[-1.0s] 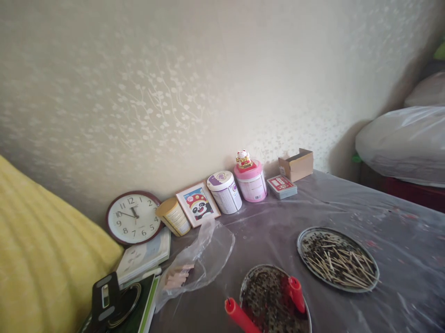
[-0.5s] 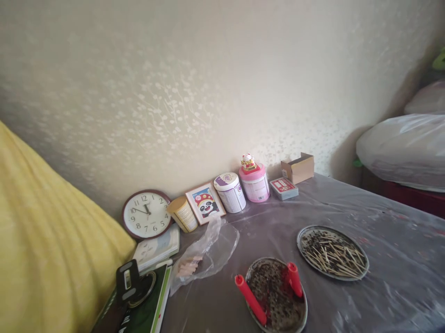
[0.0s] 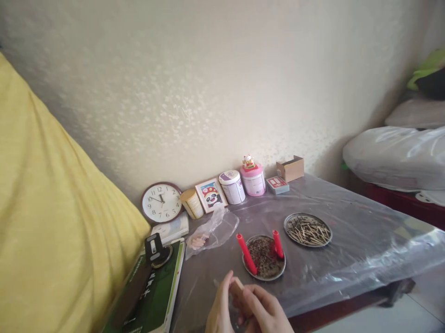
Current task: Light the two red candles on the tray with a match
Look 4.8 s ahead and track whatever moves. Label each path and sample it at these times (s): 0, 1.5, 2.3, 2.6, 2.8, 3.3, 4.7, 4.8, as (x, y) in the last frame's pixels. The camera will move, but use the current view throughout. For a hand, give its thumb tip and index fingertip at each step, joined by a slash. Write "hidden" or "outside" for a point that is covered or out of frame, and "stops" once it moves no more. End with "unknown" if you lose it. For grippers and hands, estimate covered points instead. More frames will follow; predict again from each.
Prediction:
small brown matchbox: (236, 290) (220, 290) (226, 289) (222, 293) (222, 293) (217, 293) (222, 298) (222, 298)
left hand: (244, 307)/(229, 274) (210, 284)/(209, 285) (216, 284)/(217, 288) (221, 290)/(219, 274) (220, 292)/(219, 278) (218, 286)/(219, 278) (218, 282)/(229, 291) (220, 284)/(229, 291)
right hand: (241, 288)/(235, 300) (235, 306)/(230, 291) (233, 290)/(233, 297) (232, 288)/(232, 304) (232, 287)/(234, 305) (233, 290)/(236, 298) (234, 288)/(237, 302) (234, 288)/(236, 302)

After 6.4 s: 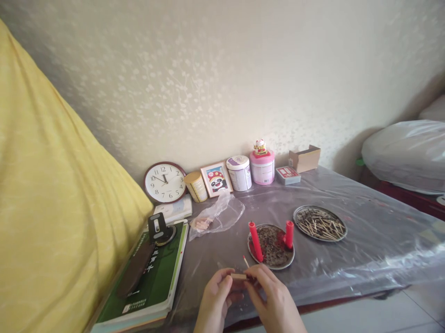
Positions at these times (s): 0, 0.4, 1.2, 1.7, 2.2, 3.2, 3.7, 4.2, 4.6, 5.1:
small brown matchbox: (238, 277) (239, 280) (238, 281) (237, 281) (235, 277) (224, 273) (229, 273) (234, 274) stops
left hand: (231, 275)/(235, 272) (233, 278)/(239, 276) (235, 283)/(239, 279) (232, 282)/(239, 277) (230, 278)/(239, 276) (211, 275)/(228, 270) (218, 275)/(233, 269) (229, 278)/(239, 272) stops
right hand: (250, 281)/(243, 281) (249, 283)/(240, 281) (246, 285)/(238, 281) (247, 285)/(238, 280) (249, 282)/(239, 277) (253, 273)/(244, 272) (255, 267)/(252, 266) (252, 271)/(249, 270) (252, 272)/(250, 270) (256, 273)/(251, 273)

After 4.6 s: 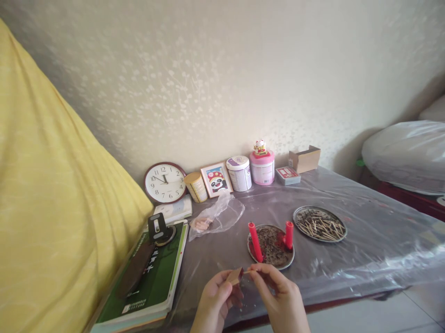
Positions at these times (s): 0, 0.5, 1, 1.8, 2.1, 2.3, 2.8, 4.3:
small brown matchbox: (234, 276) (233, 275) (232, 275) (195, 260) (196, 259) stops
wooden match: (248, 272) (247, 272) (245, 279) (248, 265) (250, 264) (252, 263) (251, 261) (259, 240)
left hand: (230, 281)/(238, 274) (228, 279)/(236, 271) (229, 281)/(237, 271) (187, 263)/(198, 255) (187, 263)/(198, 256) (190, 263)/(199, 256) (203, 263)/(204, 259) (197, 264)/(201, 263)
right hand: (251, 272)/(249, 271) (255, 274)/(250, 274) (255, 284)/(249, 285) (256, 264)/(254, 269) (258, 263)/(254, 270) (257, 261)/(254, 271) (258, 258)/(255, 267) (267, 238)/(264, 244)

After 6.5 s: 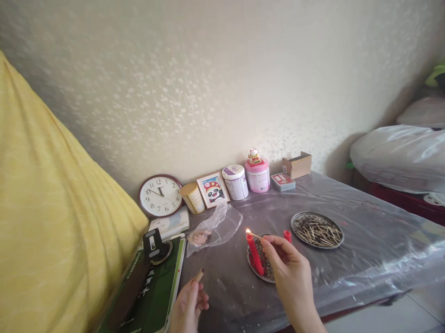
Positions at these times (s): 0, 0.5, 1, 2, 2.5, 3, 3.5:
wooden match: (256, 236) (256, 236) (258, 235) (296, 235) (294, 233) (296, 232) (307, 229)
right hand: (263, 240)/(263, 241) (263, 241)/(264, 242) (266, 240)/(265, 240) (303, 238)/(302, 239) (301, 236)/(300, 237) (303, 235)/(302, 236) (313, 233)/(312, 234)

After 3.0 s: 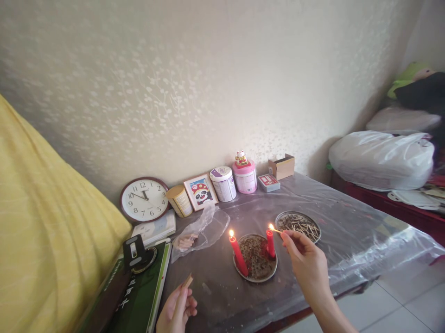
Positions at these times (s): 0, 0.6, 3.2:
small brown matchbox: (188, 281) (188, 282) (207, 295)
wooden match: (277, 231) (287, 227) hidden
left hand: (186, 286)/(187, 288) (186, 287)/(188, 287) (210, 303)/(199, 287)
right hand: (283, 234)/(282, 235) (292, 231)/(291, 232) (229, 292)/(220, 309)

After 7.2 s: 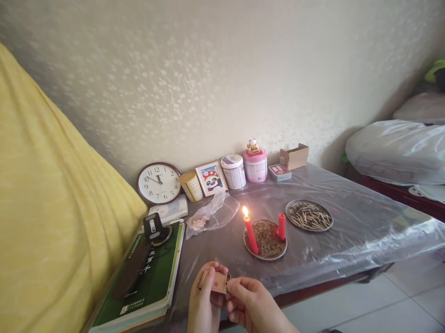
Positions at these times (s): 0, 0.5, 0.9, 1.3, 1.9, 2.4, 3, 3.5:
right hand: (227, 278)/(225, 292) (230, 279)/(231, 278) (237, 286)/(231, 288) (237, 284)/(230, 285) (238, 285)/(234, 292) (239, 281)/(234, 290) (239, 274)/(237, 285) (237, 269)/(235, 282)

